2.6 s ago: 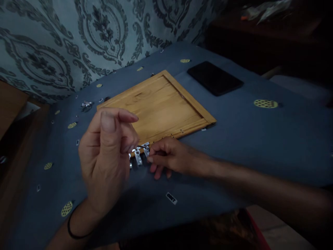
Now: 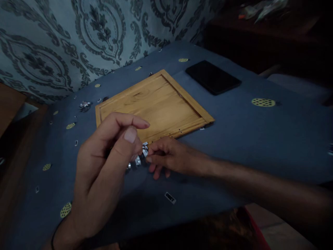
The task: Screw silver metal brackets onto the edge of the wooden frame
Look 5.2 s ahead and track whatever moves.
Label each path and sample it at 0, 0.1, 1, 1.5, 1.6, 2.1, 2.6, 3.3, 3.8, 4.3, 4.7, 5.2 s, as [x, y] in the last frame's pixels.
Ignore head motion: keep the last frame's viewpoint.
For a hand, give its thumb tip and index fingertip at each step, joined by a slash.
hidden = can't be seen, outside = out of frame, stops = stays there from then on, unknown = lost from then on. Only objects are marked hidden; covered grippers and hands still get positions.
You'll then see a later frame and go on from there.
yellow and black screwdriver: hidden hidden [128, 147] [131, 146] [130, 146] [126, 147] [121, 147] [121, 143] [121, 143] [124, 147] [128, 146] [123, 144]
left hand: [134, 127]/[149, 127] [134, 125]/[146, 128] [135, 124]/[142, 118] [143, 115]/[144, 105] [143, 114]/[145, 110] [147, 117]/[157, 125] [82, 90]/[112, 114] [105, 102]/[122, 111] [106, 105]/[124, 112] [119, 115]/[133, 117] [136, 122]/[137, 105] [126, 113]/[131, 107]

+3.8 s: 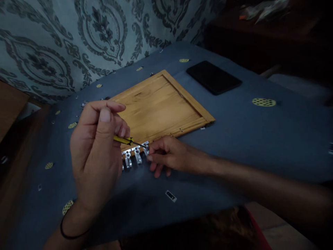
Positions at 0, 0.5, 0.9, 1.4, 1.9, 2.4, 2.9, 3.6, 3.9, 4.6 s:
yellow and black screwdriver: [124, 140] [127, 145] [131, 144] [126, 141] [131, 143] [121, 138] [125, 140] [128, 144] [130, 142] [122, 142]
left hand: [110, 104]/[126, 110] [122, 113]/[135, 115] [138, 120]/[140, 103] [129, 112]/[133, 106] [132, 106]/[146, 116] [108, 104]/[121, 103] [121, 106]/[129, 108] [132, 118]/[136, 109] [137, 122]/[140, 105] [121, 116]/[120, 106]

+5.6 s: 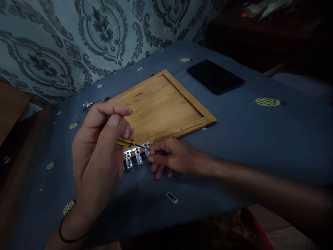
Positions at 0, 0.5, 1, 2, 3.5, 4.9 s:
yellow and black screwdriver: [125, 142] [127, 142] hidden hidden [135, 143] hidden

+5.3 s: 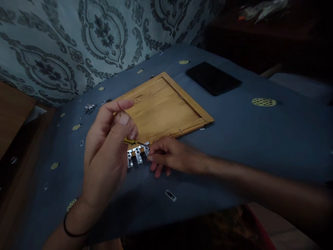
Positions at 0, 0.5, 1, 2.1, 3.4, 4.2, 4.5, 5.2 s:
yellow and black screwdriver: [130, 140] [137, 137] [132, 137] [130, 129] [129, 139] [130, 129] [126, 134] [100, 138]
left hand: [132, 110]/[136, 108] [150, 93]/[156, 106] [150, 92]/[154, 105] [123, 59]/[144, 98] [112, 70]/[142, 108] [129, 63]/[146, 106] [133, 68]/[148, 108] unknown
right hand: [146, 158]/[152, 163] [146, 158]/[151, 163] [145, 158]/[151, 163] [146, 158]/[151, 163] [146, 159]/[150, 163] [144, 160]/[152, 164] [142, 161]/[152, 165] [141, 164]/[152, 164]

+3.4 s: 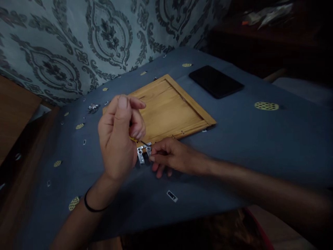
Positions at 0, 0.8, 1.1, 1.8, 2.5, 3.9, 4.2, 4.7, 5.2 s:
yellow and black screwdriver: [135, 138] [136, 129] [132, 133] [109, 136] [126, 138] [135, 133] [121, 132] [129, 135] [131, 137]
left hand: [124, 73]/[148, 108] [138, 67]/[151, 107] [142, 71]/[154, 109] [72, 60]/[125, 104] [114, 87]/[140, 112] [146, 72]/[155, 116] [95, 70]/[130, 103] [110, 73]/[137, 108] [121, 82]/[142, 111]

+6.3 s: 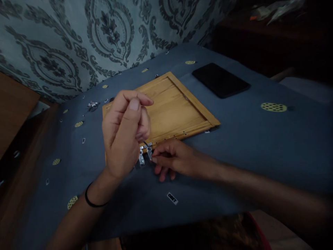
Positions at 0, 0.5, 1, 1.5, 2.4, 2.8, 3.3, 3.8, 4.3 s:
yellow and black screwdriver: [140, 138] [142, 135] [126, 135] [140, 143] [144, 142] [139, 137] [141, 136] [144, 132] hidden
left hand: [146, 91]/[153, 107] [168, 95]/[166, 112] [112, 78]/[136, 91] [150, 98]/[157, 111] [156, 106]/[166, 109] [148, 107]/[155, 99] [147, 101]/[149, 101] [157, 98]/[163, 107] [169, 118]/[179, 127]

